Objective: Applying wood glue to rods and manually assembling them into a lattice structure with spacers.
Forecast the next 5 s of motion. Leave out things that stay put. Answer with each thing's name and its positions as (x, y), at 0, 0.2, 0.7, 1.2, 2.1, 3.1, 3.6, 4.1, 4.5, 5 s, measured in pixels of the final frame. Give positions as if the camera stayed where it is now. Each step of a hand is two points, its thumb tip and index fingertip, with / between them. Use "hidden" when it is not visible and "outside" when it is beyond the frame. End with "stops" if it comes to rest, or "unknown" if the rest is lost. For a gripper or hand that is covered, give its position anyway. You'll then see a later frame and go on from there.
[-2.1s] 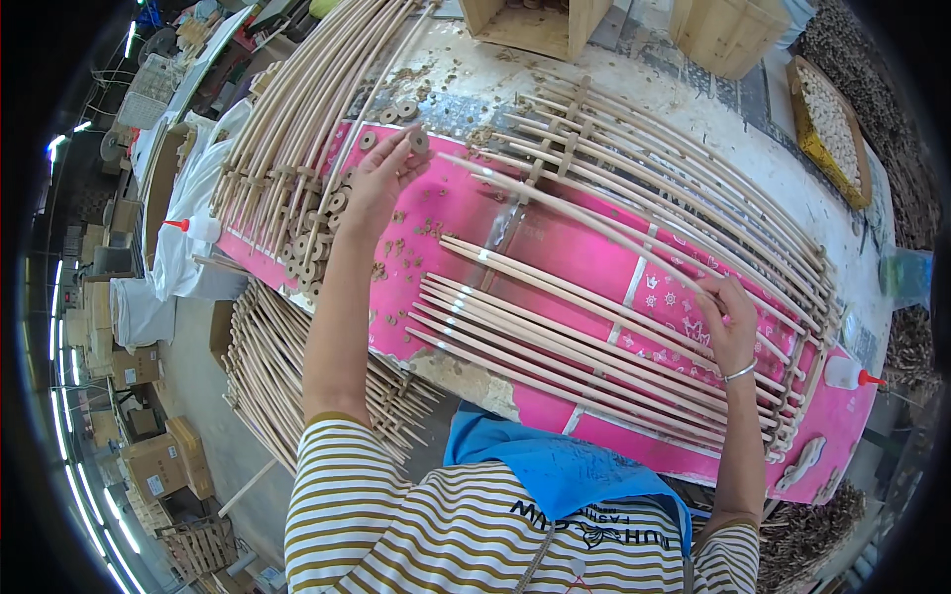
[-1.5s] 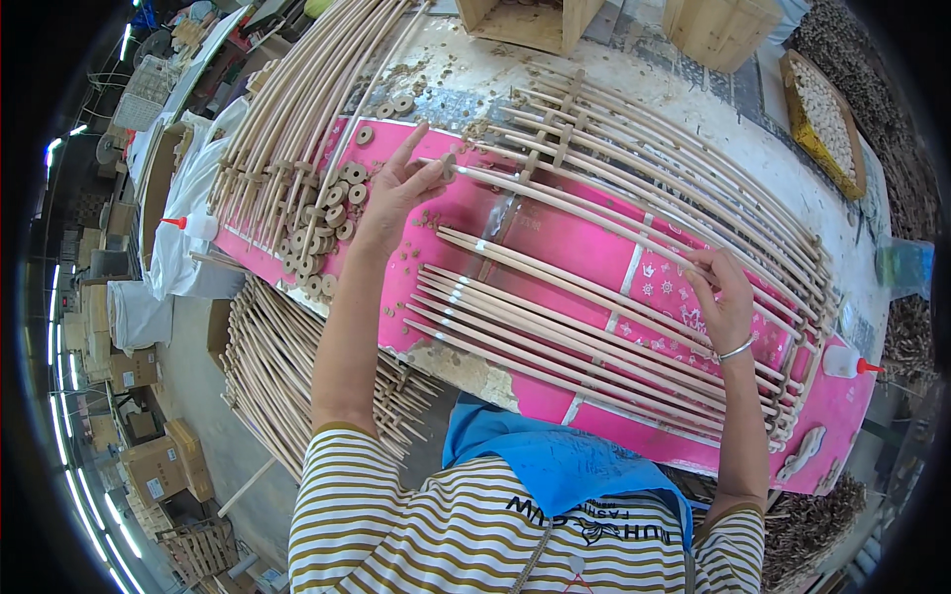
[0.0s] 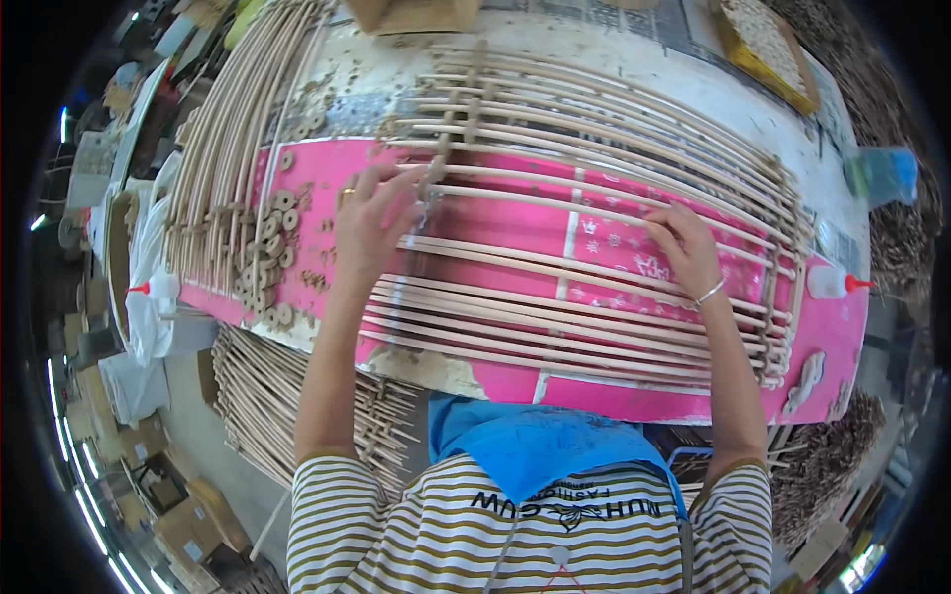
pointed wooden rod: (580, 267) (580, 267) (580, 267) (572, 264) (557, 247) (550, 227) (575, 231) (579, 219) (577, 227) (579, 231)
brown spacer ring: hidden hidden hidden hidden (333, 190) (388, 208) (372, 212) (395, 211) (416, 211) (419, 213)
left hand: (407, 211)/(410, 170) (415, 213)/(416, 180) (426, 213)/(425, 182) (304, 146)/(295, 127) (309, 195)/(322, 178) (372, 215)/(325, 184) (375, 216)/(340, 176) (381, 221)/(371, 181) (407, 232)/(409, 199) (412, 235)/(415, 205)
right hand: (646, 228)/(646, 219) (640, 231)/(643, 217) (640, 225)/(644, 214) (621, 300)/(632, 280) (636, 279)/(640, 269) (637, 256)/(643, 247) (623, 250)/(630, 241) stops

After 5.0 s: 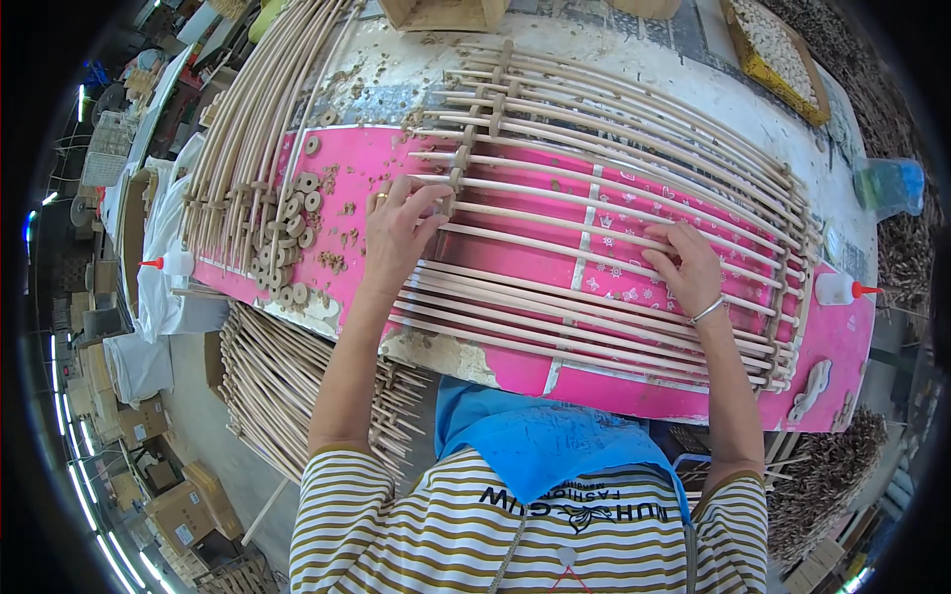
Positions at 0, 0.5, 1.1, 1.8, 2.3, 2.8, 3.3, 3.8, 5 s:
pointed wooden rod: (602, 230) (611, 184) (605, 185) stops
pointed wooden rod: (594, 257) (594, 257) (594, 257) (594, 257) (587, 255) (579, 242) (573, 242) (583, 246) (595, 240)
brown spacer ring: (447, 203) (459, 163) (475, 167) (471, 177) stops
brown spacer ring: (311, 144) (311, 144) (311, 144) (341, 170) (366, 192) (371, 207) (408, 215) (421, 219) (440, 218)
left hand: (441, 221)/(446, 192) (418, 194)/(396, 146) (337, 170)/(321, 147) (320, 145)/(313, 140) (370, 198)/(369, 181) (368, 212)/(379, 196) (409, 212)/(368, 178) (410, 218)/(373, 177) (435, 232)/(438, 202)
right hand: (650, 248)/(654, 238) (677, 222)/(680, 214) (678, 216)/(682, 210) (684, 247)/(686, 229) (641, 279)/(643, 262) (648, 269)/(649, 261) (646, 268)/(648, 259) (624, 261)/(629, 252) (634, 255)/(640, 244)

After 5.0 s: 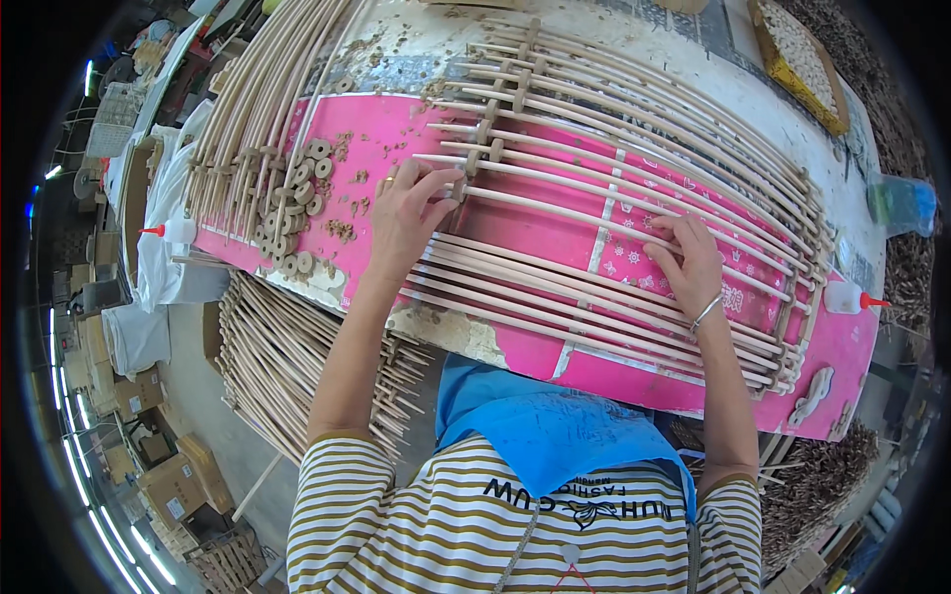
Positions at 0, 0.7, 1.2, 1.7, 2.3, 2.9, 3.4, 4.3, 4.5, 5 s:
pointed wooden rod: (621, 198) (621, 198) (621, 198) (621, 198) (621, 198) (621, 198) (654, 204) (540, 183) (235, 284) (268, 367)
pointed wooden rod: (624, 178) (624, 178) (624, 178) (624, 178) (624, 178) (624, 178) (660, 189) (538, 170) (229, 282) (262, 372)
pointed wooden rod: (612, 226) (540, 244) (275, 354) (307, 373) hidden hidden hidden hidden hidden hidden
brown spacer ring: (473, 163) (473, 163) (473, 163) (473, 163) (473, 163) (473, 163) (473, 163) (298, 289) hidden hidden
brown spacer ring: (496, 150) (496, 150) (496, 150) (496, 150) (496, 150) hidden hidden (302, 274) hidden hidden
brown spacer ring: (459, 190) (359, 280) hidden hidden hidden hidden hidden hidden hidden hidden
left hand: (450, 206)/(456, 175) (522, 277)/(545, 236) (295, 393)/(278, 382) (312, 378)/(306, 374) (285, 325)/(276, 315) (556, 190)/(571, 167) (565, 190)/(585, 177) (387, 243)/(409, 194) (269, 353)/(234, 331) (308, 394)/(289, 390)
right hand: (652, 244)/(659, 234) (626, 253)/(625, 241) (465, 313)/(445, 304) (509, 326)/(497, 317) (632, 324)/(628, 312) (631, 365)/(630, 355) (632, 360)/(634, 352) (643, 359)/(641, 350) (650, 355)/(647, 344) (652, 347)/(650, 337)

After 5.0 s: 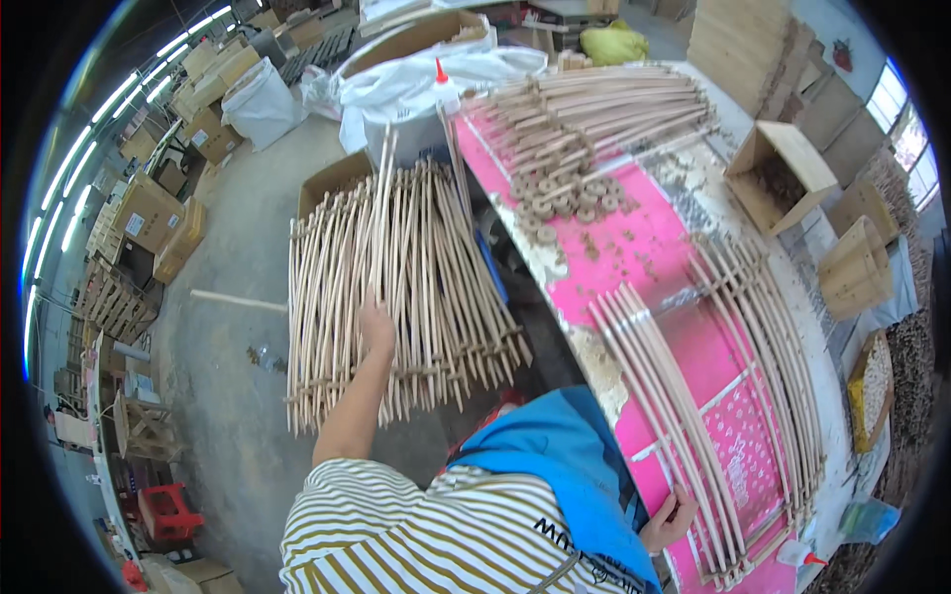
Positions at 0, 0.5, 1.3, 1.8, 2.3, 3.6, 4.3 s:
pointed wooden rod: (383, 252) (394, 272) hidden hidden hidden hidden hidden
pointed wooden rod: (376, 249) (388, 269) hidden hidden hidden hidden hidden
pointed wooden rod: (691, 408) (691, 408) (691, 408) (691, 408) (680, 421) (682, 405) (705, 386)
brown spacer ring: hidden hidden hidden hidden hidden (623, 267) (655, 282)
left hand: (381, 305)/(369, 285) (388, 312)/(378, 295) (489, 220)/(493, 201) (590, 210)/(597, 198) (601, 209)/(593, 197) (608, 257)/(613, 261) (640, 270)/(643, 279)
right hand: (675, 497)/(676, 490) (672, 495)/(676, 487) (720, 477)/(726, 467) (713, 468)/(716, 464) (710, 462)/(711, 459) (713, 470)/(718, 465) (725, 442)/(732, 439)

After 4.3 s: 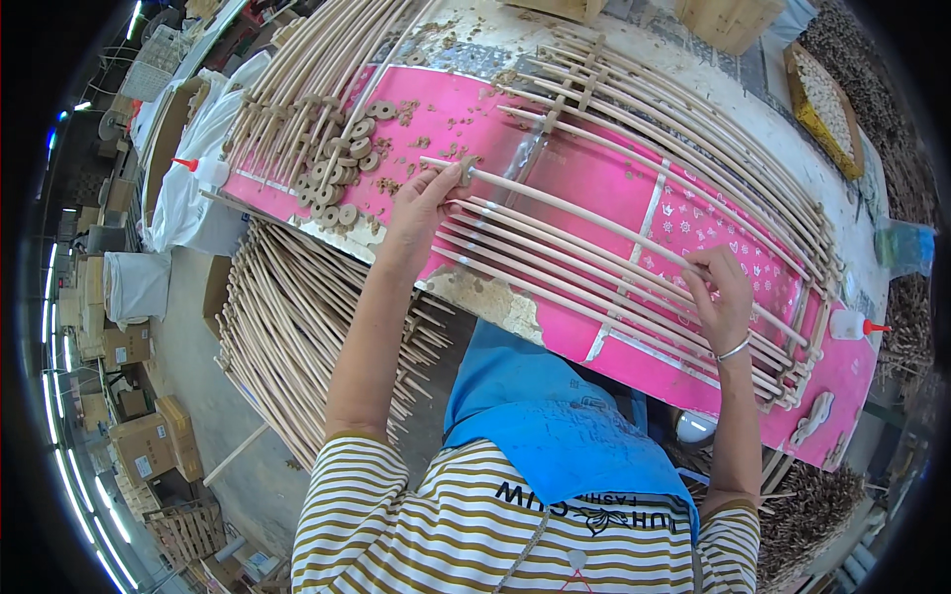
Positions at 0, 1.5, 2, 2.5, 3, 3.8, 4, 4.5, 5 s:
pointed wooden rod: (617, 227) (663, 203) (660, 194) stops
pointed wooden rod: (621, 263) (621, 263) (621, 263) (628, 267) (625, 265) (624, 239) (623, 238) (634, 221) (655, 221)
brown spacer ring: (467, 171) (539, 138) stops
brown spacer ring: hidden hidden hidden hidden (412, 128) (436, 154) (449, 161) (490, 161) (487, 152)
left hand: (450, 168)/(466, 168) (521, 155)/(532, 126) (481, 137)/(482, 108) (387, 117)/(389, 111) (416, 138)/(411, 122) (420, 151)/(439, 153) (432, 152)/(449, 156) (480, 153)/(491, 158) (482, 148)/(489, 152)
right hand: (686, 271)/(693, 262) (696, 223)/(699, 216) (710, 222)/(715, 212) (675, 288)/(678, 282) (670, 301)/(681, 293) (693, 283)/(695, 276) (691, 280)/(694, 273) (697, 261)/(701, 253) (687, 235)/(688, 234)

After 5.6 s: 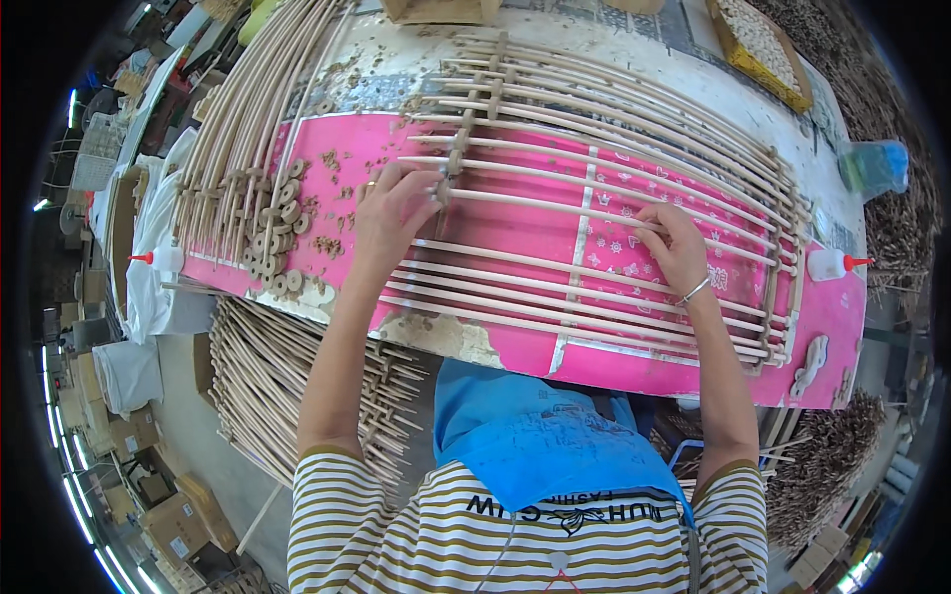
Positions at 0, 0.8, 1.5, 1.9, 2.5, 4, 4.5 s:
pointed wooden rod: (584, 272) (584, 272) (584, 272) (581, 266) (575, 253) (582, 240) (585, 239)
brown spacer ring: hidden hidden hidden hidden (314, 202) (431, 218) (439, 219)
left hand: (434, 205)/(435, 176) (448, 195)/(446, 174) (444, 197)/(441, 173) (305, 214)/(303, 193) (326, 211)/(324, 189) (426, 221)/(389, 176) (431, 236)/(433, 205)
right hand: (638, 232)/(642, 219) (638, 217)/(642, 213) (637, 216)/(640, 204) (650, 281)/(652, 273) (646, 279)/(648, 272) (642, 257)/(644, 254) (639, 254)/(642, 250)

